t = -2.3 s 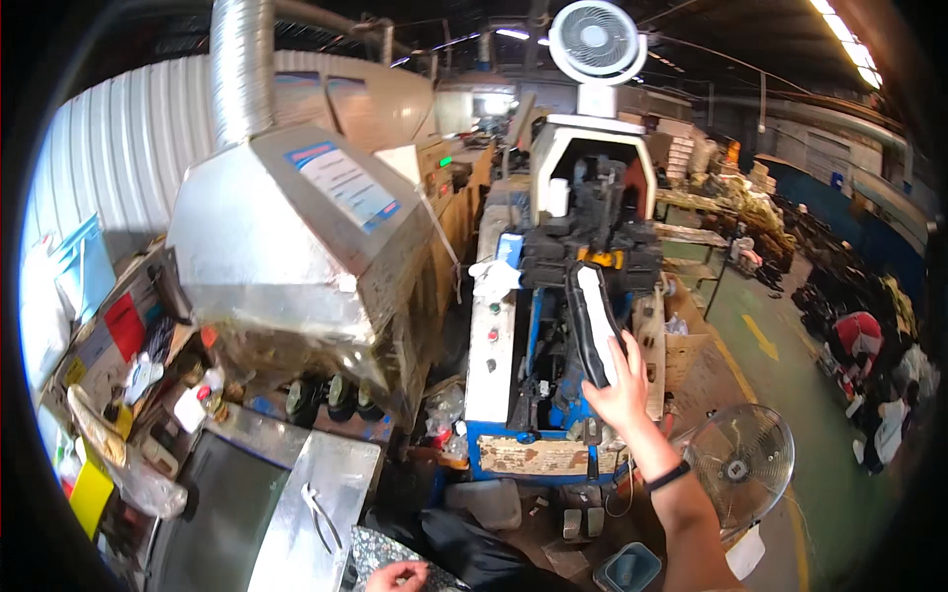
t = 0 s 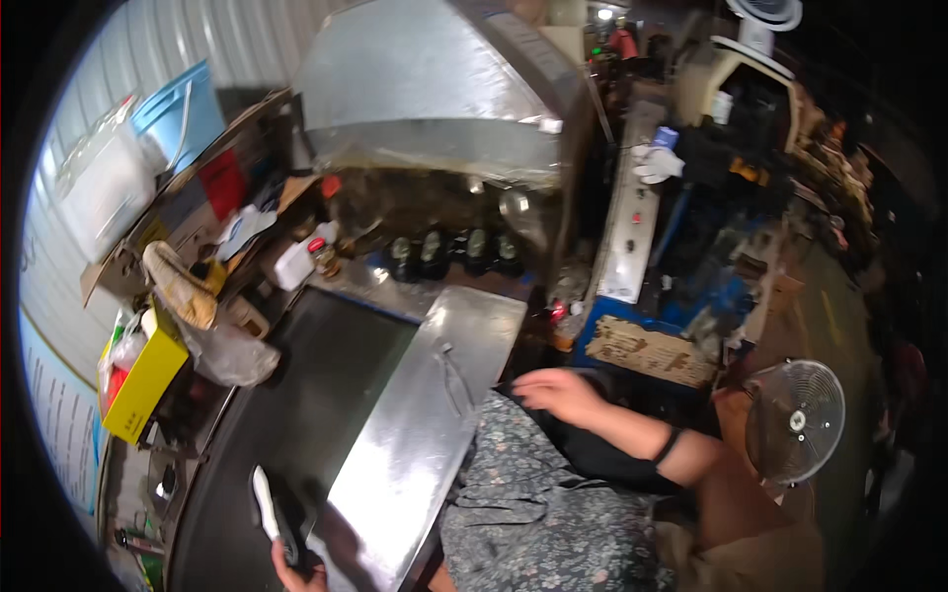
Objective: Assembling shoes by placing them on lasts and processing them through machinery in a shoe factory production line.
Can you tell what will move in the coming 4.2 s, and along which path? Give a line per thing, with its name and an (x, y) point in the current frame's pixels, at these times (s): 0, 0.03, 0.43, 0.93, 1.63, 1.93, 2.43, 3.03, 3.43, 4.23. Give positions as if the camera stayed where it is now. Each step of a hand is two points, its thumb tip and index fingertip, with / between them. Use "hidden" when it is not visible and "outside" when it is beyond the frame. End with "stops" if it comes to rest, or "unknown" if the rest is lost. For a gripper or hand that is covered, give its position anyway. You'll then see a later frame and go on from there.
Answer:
black shoe on a last with white insole: (275, 515) (285, 501) (547, 445) (544, 456) (539, 467) (547, 462) (547, 461) (533, 461) (512, 454) (519, 458)
left hand: (284, 545)/(292, 537) (295, 541)/(304, 534) (524, 471)/(495, 431) (509, 417)/(497, 387) (521, 422)/(500, 412) (525, 420)/(502, 406) (530, 419)/(504, 408) (519, 416)/(499, 404) (489, 428)/(479, 443) (506, 504)/(500, 486)
right hand: (537, 396)/(526, 386) (506, 396)/(494, 386) (530, 379)/(525, 363) (522, 406)/(511, 388) (540, 444)/(558, 459) (556, 426)/(547, 444) (585, 473)/(581, 450) (554, 464)/(559, 453) (519, 460)/(534, 428) (535, 458)/(533, 430)

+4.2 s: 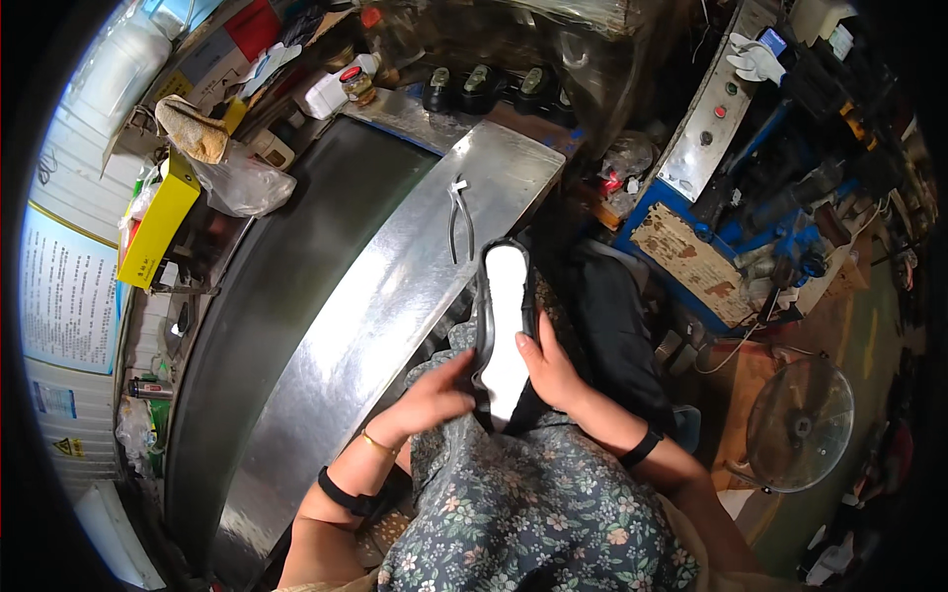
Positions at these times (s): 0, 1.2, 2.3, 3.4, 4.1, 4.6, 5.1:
black shoe on a last with white insole: (505, 330) (838, 191) (865, 173) (866, 145) (871, 144) (868, 133) (864, 139)
left hand: (472, 380)/(476, 356) (515, 381)/(520, 368) (517, 352)/(525, 346) (527, 359)/(527, 351) (530, 361)/(533, 354) (537, 355)/(538, 348) (526, 356)/(527, 350)
right hand: (521, 337)/(532, 303) (820, 242)/(844, 207) (832, 194)/(854, 174) (839, 160)/(856, 144) (850, 157)/(867, 144) (859, 155)/(873, 138) (851, 148)/(865, 134)

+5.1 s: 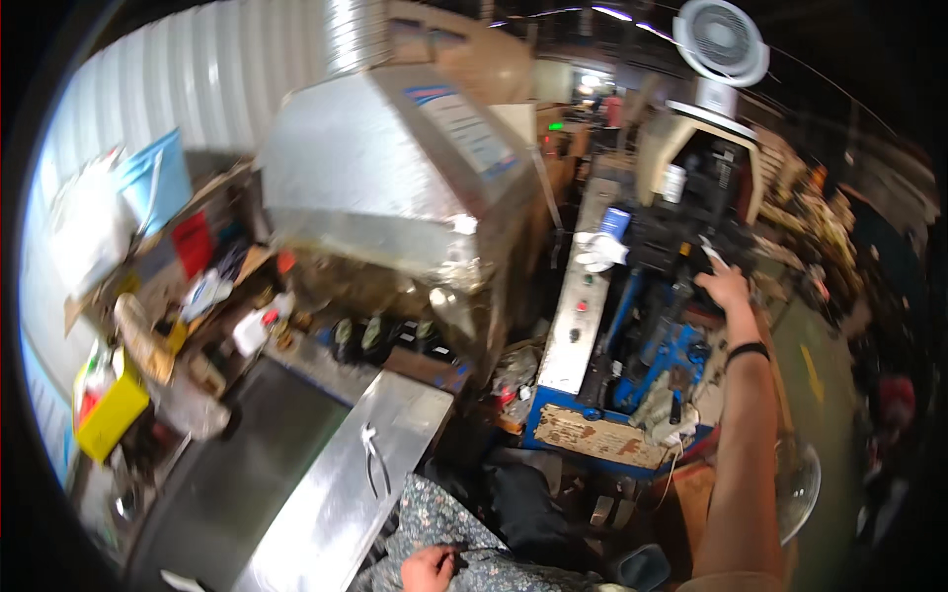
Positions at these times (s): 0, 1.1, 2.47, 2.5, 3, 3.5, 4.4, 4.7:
black shoe on a last with white insole: (709, 266) (502, 463) (387, 347) stops
black shoe on a last with white insole: (182, 582) (182, 582) (187, 566) (188, 562) (240, 538) (345, 591) (397, 566) (412, 557)
left hand: (453, 558)/(453, 554) (411, 454)/(452, 451) (208, 567)/(186, 571) (204, 567)/(183, 570) (250, 580)/(249, 573) (452, 554)/(464, 512) (446, 511)/(424, 479) (437, 524)/(421, 498)
right hand: (701, 282)/(714, 255) (497, 546)/(543, 476) (426, 568)/(419, 559) (441, 572)/(434, 562) (427, 513)/(421, 501) (482, 557)/(463, 535) (481, 522)/(481, 529) (479, 522)/(471, 543)

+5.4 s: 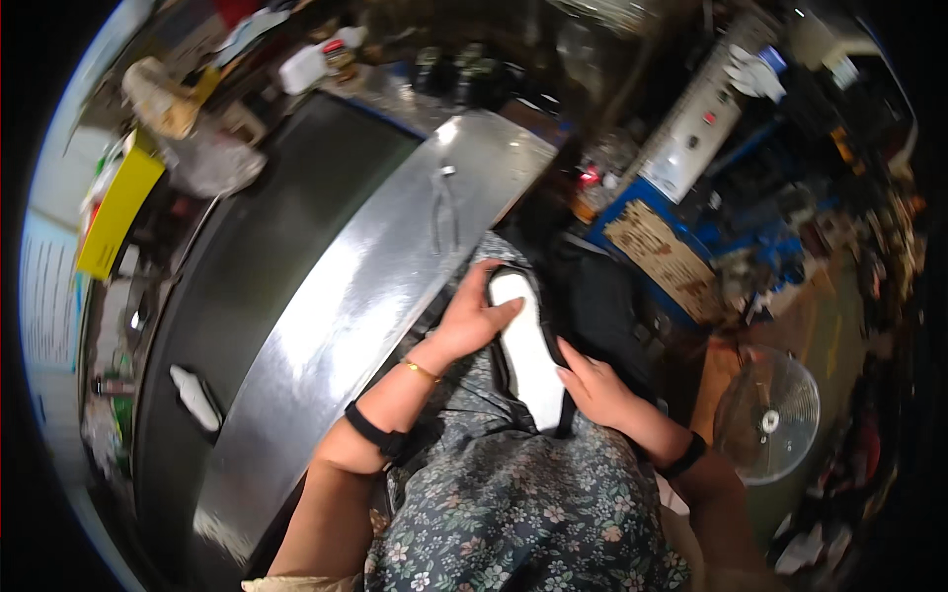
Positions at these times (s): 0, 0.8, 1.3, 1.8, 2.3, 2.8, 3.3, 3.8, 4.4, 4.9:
black shoe on a last with white insole: (527, 349) (527, 345) (517, 348) (532, 375) (522, 349) (504, 350) (639, 305) (838, 194) (831, 193) hidden
left hand: (516, 302)/(501, 266) (519, 302)/(504, 263) (516, 283)/(500, 247) (472, 390)/(473, 366) (475, 281)/(452, 291) (439, 305)/(467, 312) (547, 355)/(552, 317) (507, 374)/(511, 359) (502, 369)/(508, 354) (378, 331)/(370, 317)
right hand: (561, 374)/(560, 340) (571, 355)/(564, 371) (536, 348)/(549, 321) (512, 343)/(522, 304) (488, 339)/(521, 302) (501, 329)/(515, 288) (680, 334)/(684, 267) (838, 218)/(856, 198) (813, 221)/(835, 198) unknown

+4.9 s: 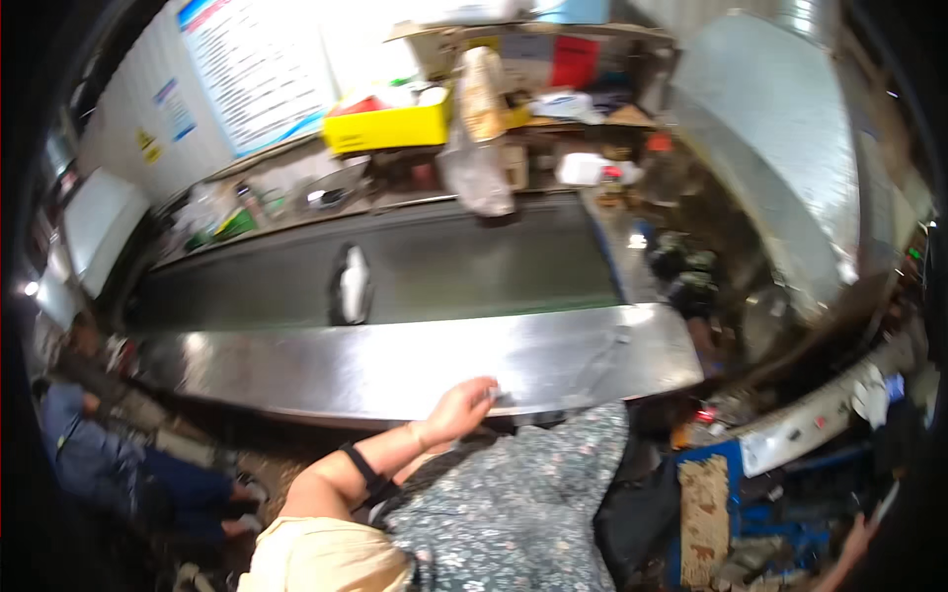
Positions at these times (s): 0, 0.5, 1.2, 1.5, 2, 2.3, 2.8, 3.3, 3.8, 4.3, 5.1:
black shoe on a last with white insole: (351, 286) (343, 288) (499, 453) (575, 475) (578, 496) (575, 481) (576, 482) (576, 481) (567, 451) (588, 449) (516, 374)
left hand: (487, 402)/(489, 389) (357, 324)/(324, 313) (530, 433)/(558, 402) (591, 442)/(603, 404) (584, 456)/(595, 422) (581, 448)/(594, 425) (589, 448)/(595, 432) (595, 435)/(603, 423) (576, 410)/(559, 410) (544, 502)/(551, 458) (519, 471)/(538, 458)

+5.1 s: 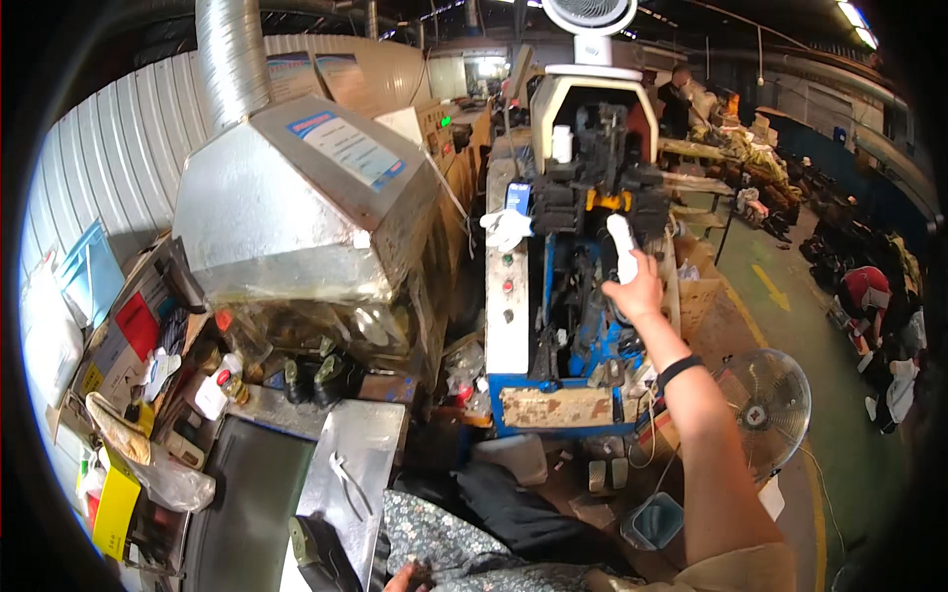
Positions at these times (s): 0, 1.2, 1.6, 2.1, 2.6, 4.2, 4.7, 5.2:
black shoe on a last with white insole: (621, 252) (502, 567) (378, 393) (364, 384) stops
black shoe on a last with white insole: (321, 555) (321, 555) (328, 564) (456, 494) (632, 251) hidden hidden hidden
black shoe on a last with white insole: hidden outside outside outside outside outside outside (212, 587)
left hand: (420, 589)/(414, 571) (408, 565)/(381, 544) (330, 555)/(299, 548) (435, 542)/(415, 508) (434, 576)/(429, 567) outside outside outside
right hand: (612, 286)/(633, 252) (555, 536)/(531, 535) (376, 426)/(380, 402) (484, 486)/(465, 438) (627, 272)/(632, 239) unknown

